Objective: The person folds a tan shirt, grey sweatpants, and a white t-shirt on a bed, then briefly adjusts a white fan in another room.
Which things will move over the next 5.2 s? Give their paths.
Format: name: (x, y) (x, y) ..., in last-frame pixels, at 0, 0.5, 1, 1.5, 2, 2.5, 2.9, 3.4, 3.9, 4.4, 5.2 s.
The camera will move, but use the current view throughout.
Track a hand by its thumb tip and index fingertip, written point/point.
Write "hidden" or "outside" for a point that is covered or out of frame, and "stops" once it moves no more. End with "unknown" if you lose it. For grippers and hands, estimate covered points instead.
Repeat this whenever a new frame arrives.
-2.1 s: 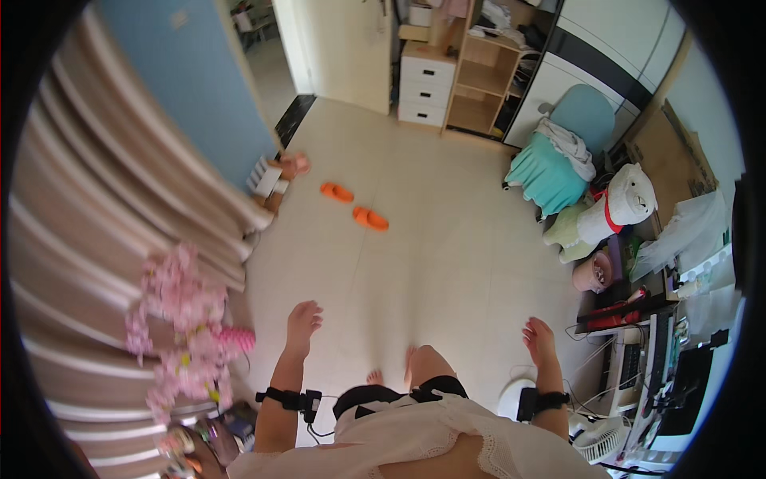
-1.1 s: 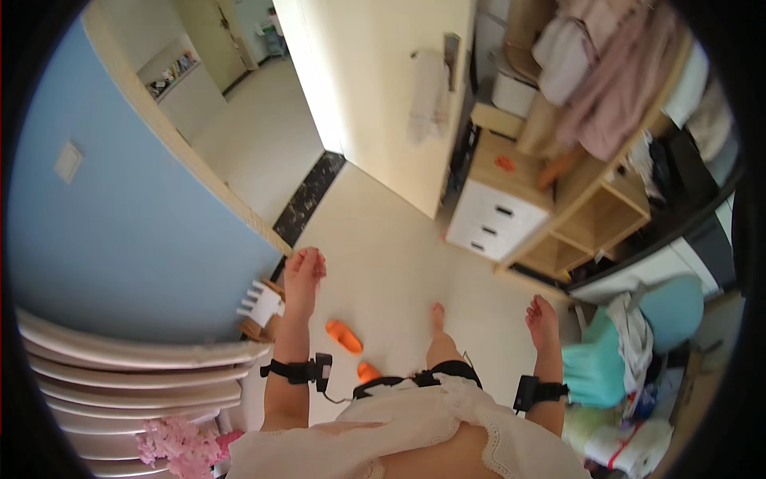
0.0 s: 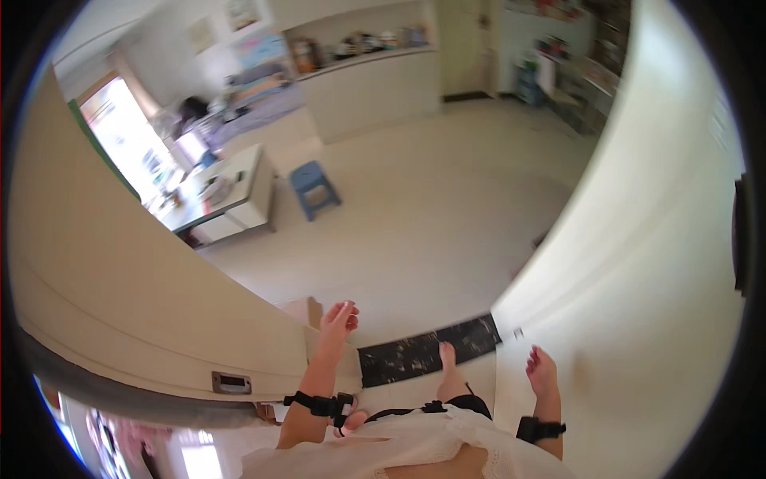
left hand: (350, 305)/(352, 309) (305, 206)/(308, 210) (308, 128)/(311, 131) (338, 100)/(340, 103) (333, 93)/(335, 96) (284, 88)/(284, 91) (286, 29)/(286, 27) (251, 50)/(252, 49) (194, 92)/(192, 91) (190, 90)/(189, 90) (146, 191)/(150, 190)
right hand: (541, 350)/(535, 349) (462, 157)/(458, 159) (444, 119)/(442, 121) (460, 100)/(458, 101) (454, 98)/(452, 98) (399, 86)/(397, 87) (370, 85)/(368, 86) unknown

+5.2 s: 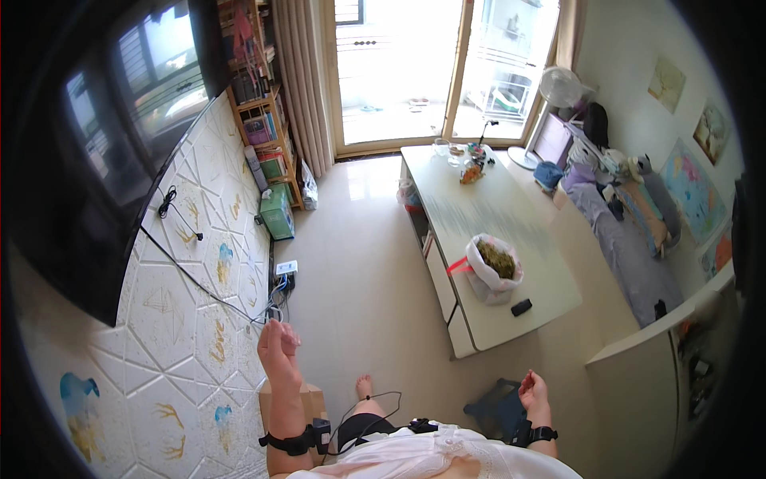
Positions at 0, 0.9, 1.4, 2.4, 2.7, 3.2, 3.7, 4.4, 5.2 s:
left hand: (272, 321)/(279, 337) (258, 230)/(264, 246) (257, 229)/(261, 244) outside outside outside (670, 360)/(669, 367) (661, 220)/(662, 226) (588, 122)/(590, 126)
right hand: (535, 369)/(532, 369) (504, 313)/(501, 313) (504, 314)/(501, 313) (506, 372)/(501, 373) (514, 399)/(510, 401) (617, 430)/(614, 430) (670, 393)/(668, 393) (675, 265)/(674, 264) (619, 151)/(617, 151)

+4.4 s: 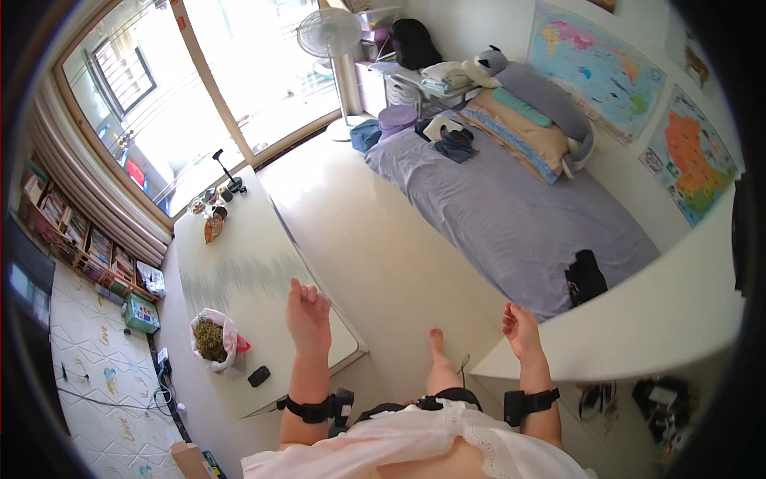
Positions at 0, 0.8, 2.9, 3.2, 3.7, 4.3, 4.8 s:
left hand: (292, 279)/(302, 294) (253, 95)/(258, 98) (322, 1)/(325, 1) (326, 0)/outside outside (311, 53)/(309, 54) (331, 37)/(332, 39)
right hand: (515, 299)/(509, 298) (377, 78)/(374, 79) (308, 33)/(309, 33) (298, 36)/(299, 36) (294, 36)/(295, 37) (284, 56)/(285, 57) (264, 94)/(266, 95)

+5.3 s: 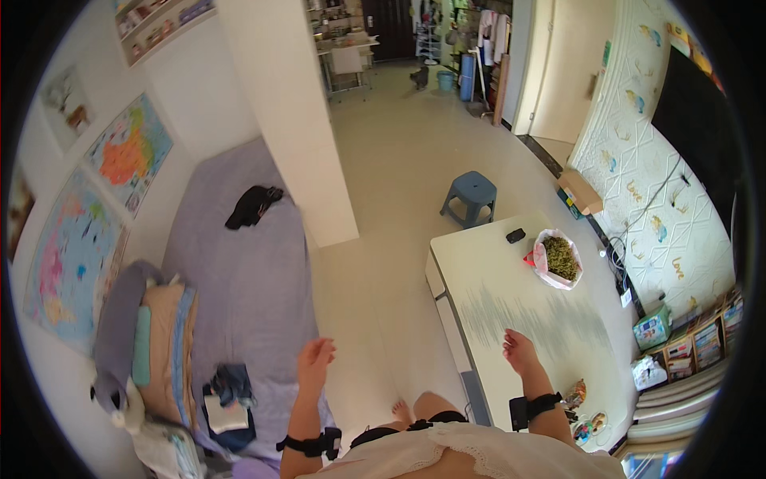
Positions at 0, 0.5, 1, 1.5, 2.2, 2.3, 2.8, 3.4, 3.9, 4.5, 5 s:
left hand: (328, 341)/(330, 339) (354, 146)/(357, 149) (373, 74)/(375, 77) (405, 50)/(406, 52) (474, 40)/(474, 42) (485, 42)/(485, 43) (519, 48)/(519, 50) (574, 60)/(574, 62) (603, 77)/(602, 78) (650, 106)/(649, 107) (677, 131)/(676, 132)
right hand: (511, 330)/(506, 330) (471, 185)/(469, 185) (453, 108)/(452, 108) (474, 86)/(473, 86) (508, 77)/(508, 77) (514, 80)/(514, 81) (549, 74)/(549, 75) (585, 86)/(585, 86) (620, 100)/(619, 101) (652, 130)/(652, 130) (677, 148)/(677, 148)

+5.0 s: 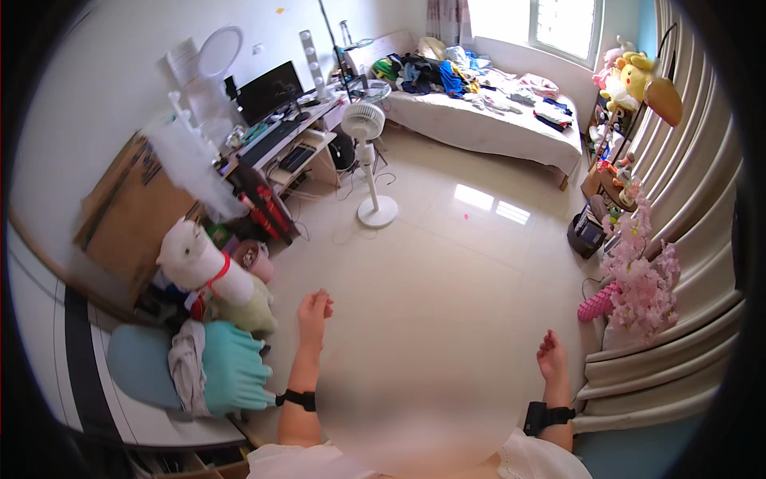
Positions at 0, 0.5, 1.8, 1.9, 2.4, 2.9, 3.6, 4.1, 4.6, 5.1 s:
small white pedestal fan with black grille: (365, 138) (365, 138) (357, 135) (356, 132) (362, 118) (371, 97) (408, 52) hidden hidden hidden
left hand: (321, 291)/(326, 295) (367, 136)/(362, 140) (369, 86)/(351, 90) (367, 88)/(349, 90) (366, 94)/(348, 93) (371, 93)/(354, 89) (422, 56)/(422, 58) (443, 54)/(444, 56) (465, 64)/(465, 66) (479, 75)/(479, 75)
right hand: (553, 331)/(550, 329) (536, 205)/(534, 204) (470, 81)/(468, 82) (467, 80)/(465, 81) (458, 76)/(456, 76) (457, 72)/(456, 74) (496, 70)/(495, 71) (499, 65)/(498, 66) (491, 73)/(491, 76) (491, 81)/(493, 82)

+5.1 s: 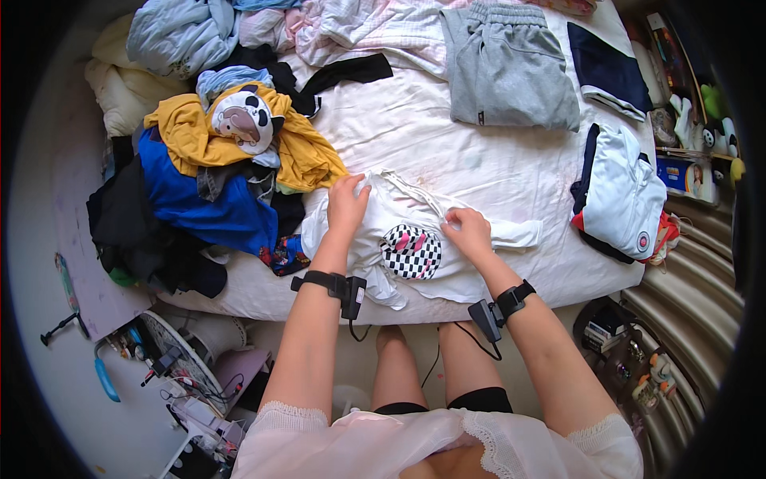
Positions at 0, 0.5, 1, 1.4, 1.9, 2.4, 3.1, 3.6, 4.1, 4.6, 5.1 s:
white printed t-shirt: (413, 243) (425, 246) (422, 335) outside outside (607, 435) (426, 283) (393, 247) (401, 240) (411, 251) (411, 252)
left hand: (369, 186)/(364, 176) (370, 196)/(368, 189) (331, 390)/(317, 378) outside outside unknown
right hand: (443, 224)/(451, 214) (496, 208)/(503, 203) (510, 397)/(510, 382) outside unknown

